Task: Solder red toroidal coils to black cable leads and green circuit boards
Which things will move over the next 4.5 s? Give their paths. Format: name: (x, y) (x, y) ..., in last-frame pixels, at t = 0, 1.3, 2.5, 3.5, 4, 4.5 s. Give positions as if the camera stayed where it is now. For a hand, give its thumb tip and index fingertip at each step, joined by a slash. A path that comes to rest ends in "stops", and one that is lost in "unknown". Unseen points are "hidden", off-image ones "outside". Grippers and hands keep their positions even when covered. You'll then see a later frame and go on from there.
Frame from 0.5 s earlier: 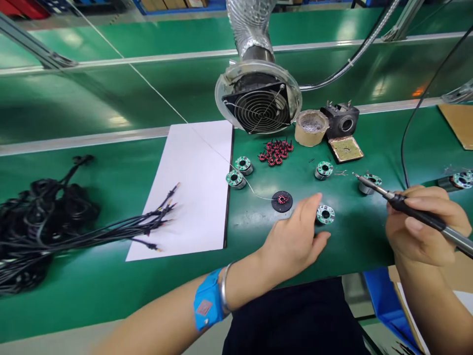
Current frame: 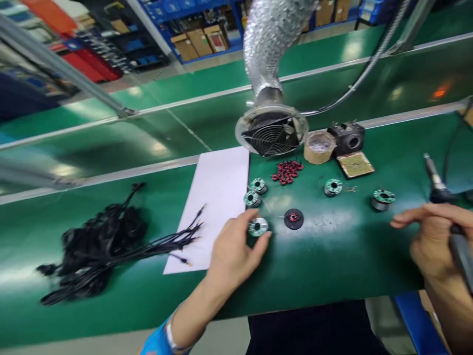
soldering iron: hidden (370, 265) (424, 277) (401, 257) (369, 266) (373, 267)
metal cylinder with green circuit board: (258, 228) (252, 215) stops
metal cylinder with green circuit board: (383, 199) (341, 252) (340, 248) (340, 248) (342, 244) (339, 243)
left hand: (266, 233)/(258, 213) (327, 232)/(325, 239) (321, 252)/(320, 239) (322, 252)/(320, 242) (329, 241)/(327, 232) (334, 252)/(333, 239)

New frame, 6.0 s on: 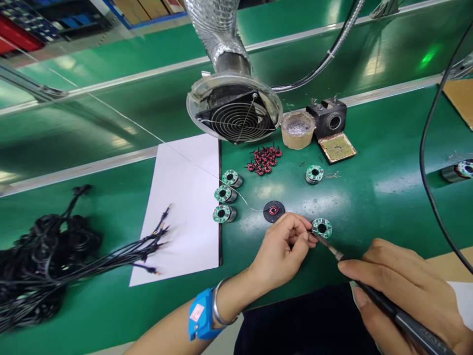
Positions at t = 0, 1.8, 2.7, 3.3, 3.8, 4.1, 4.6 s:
soldering iron: (384, 304) (392, 265) (348, 248) (362, 250) (400, 298) (396, 298) (417, 299)
left hand: (307, 233)/(306, 240) (307, 236)/(308, 240) (311, 241)/(327, 241) (307, 241)/(308, 224) (305, 242)/(311, 235) (305, 241)/(312, 235) (307, 240)/(314, 238)
right hand: (365, 284)/(344, 274) (353, 248)/(346, 240) (328, 235)/(324, 229) (340, 238)/(333, 224) (381, 286)/(360, 270) (381, 286)/(358, 272) (399, 289)/(377, 273)

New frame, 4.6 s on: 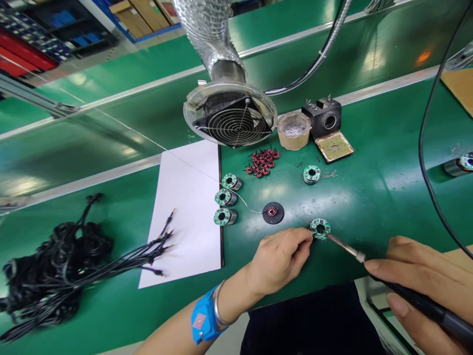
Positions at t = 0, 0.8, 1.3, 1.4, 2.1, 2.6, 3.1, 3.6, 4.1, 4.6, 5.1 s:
soldering iron: (414, 298) (360, 260) (364, 265) (363, 264) (366, 268) (379, 262) (375, 268) (376, 271) (351, 239) (345, 243) (374, 255)
solder wire: (248, 207) (248, 207) (248, 207) (248, 207) (248, 207) (248, 207) (248, 207) (248, 207) (258, 205) (299, 239) (316, 252)
metal cylinder with green circuit board: (320, 230) (324, 240) (327, 245) (327, 245) (330, 246) (333, 256) (333, 247) (337, 268) (325, 226) stops
left hand: (306, 240)/(312, 238) (310, 238)/(317, 229) (318, 240)/(313, 254) (320, 242)/(313, 253) (327, 240)/(316, 247) (315, 259)/(321, 261) (315, 247)/(321, 247) (336, 272)/(319, 248) (253, 215)/(258, 207) (290, 243)/(295, 240) (310, 256)/(314, 259)
right hand: (397, 288)/(373, 272) (329, 249)/(330, 247) (338, 254)/(333, 261) (337, 254)/(330, 261) (339, 253)/(332, 256) (336, 263)/(342, 246) (338, 255)/(343, 255) (344, 270)/(343, 271) (320, 238)/(328, 222) (317, 238)/(325, 223) (347, 241)/(342, 242)

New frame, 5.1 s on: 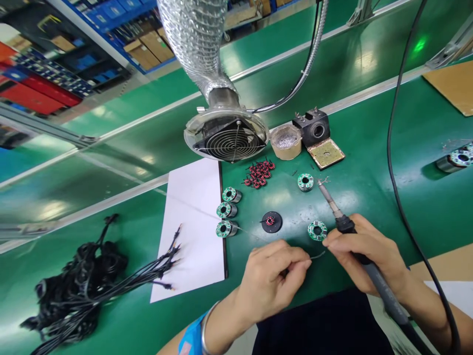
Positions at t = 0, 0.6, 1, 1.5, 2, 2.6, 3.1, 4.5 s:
soldering iron: (364, 258) (393, 236) (390, 235) (389, 235) (389, 231) (389, 225) (395, 219) (380, 220)
solder wire: (310, 258) (303, 243) (304, 241) (306, 239) (307, 240) (308, 240) (303, 247) (250, 216)
metal cylinder with green circuit board: (317, 231) (317, 231) (317, 231) (317, 231) (317, 231) (317, 231) (317, 231) (301, 249)
left hand: (306, 263)/(310, 266) (296, 246)/(300, 247) (297, 244)/(302, 245) (300, 243)/(303, 243) (302, 242)/(306, 243) (303, 242)/(305, 243) (298, 250)/(302, 248) (320, 259)/(295, 224)
right hand: (340, 246)/(331, 248) (367, 240)/(358, 236) (366, 240)/(352, 238) (366, 238)/(352, 239) (364, 237)/(351, 239) (362, 232)/(350, 238) (364, 226)/(354, 227) (358, 216)/(356, 202)

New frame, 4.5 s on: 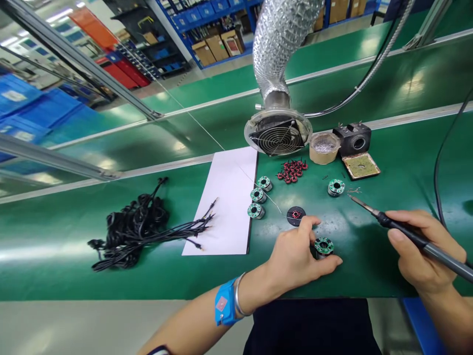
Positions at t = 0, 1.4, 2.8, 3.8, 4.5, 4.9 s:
soldering iron: (414, 237) outside (369, 259) (417, 280) (415, 290) (426, 282)
metal cylinder with green circuit board: (322, 248) (268, 213) stops
metal cylinder with green circuit board: (336, 187) (336, 187) (342, 247) stops
left hand: (338, 263)/(318, 224) (331, 245)/(348, 236) (321, 242)/(326, 238) (323, 240)/(327, 236) (327, 239)/(336, 241) (327, 237)/(335, 244)
right hand: (389, 229)/(390, 214) (440, 226)/(445, 209) (347, 255)/(344, 244) (388, 267)/(370, 239) (392, 281)/(372, 264) (396, 268)/(379, 244)

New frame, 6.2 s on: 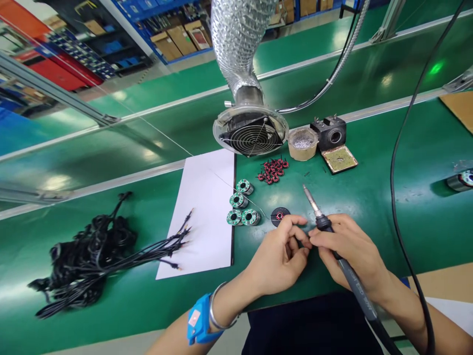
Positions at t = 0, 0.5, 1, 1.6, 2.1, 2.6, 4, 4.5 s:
soldering iron: (341, 260) (355, 265) (367, 283) (386, 311) (386, 311) (384, 272) (396, 303) (392, 310)
metal cylinder with green circuit board: (316, 238) (324, 237) stops
left hand: (309, 253)/(309, 226) (316, 247)/(318, 250) (311, 248)/(315, 250) (311, 249)/(314, 251) (311, 248)/(314, 252) (311, 249)/(314, 250) (309, 247)/(317, 244) (310, 245)/(317, 243)
right hand: (322, 241)/(309, 244) (336, 247)/(327, 241) unknown

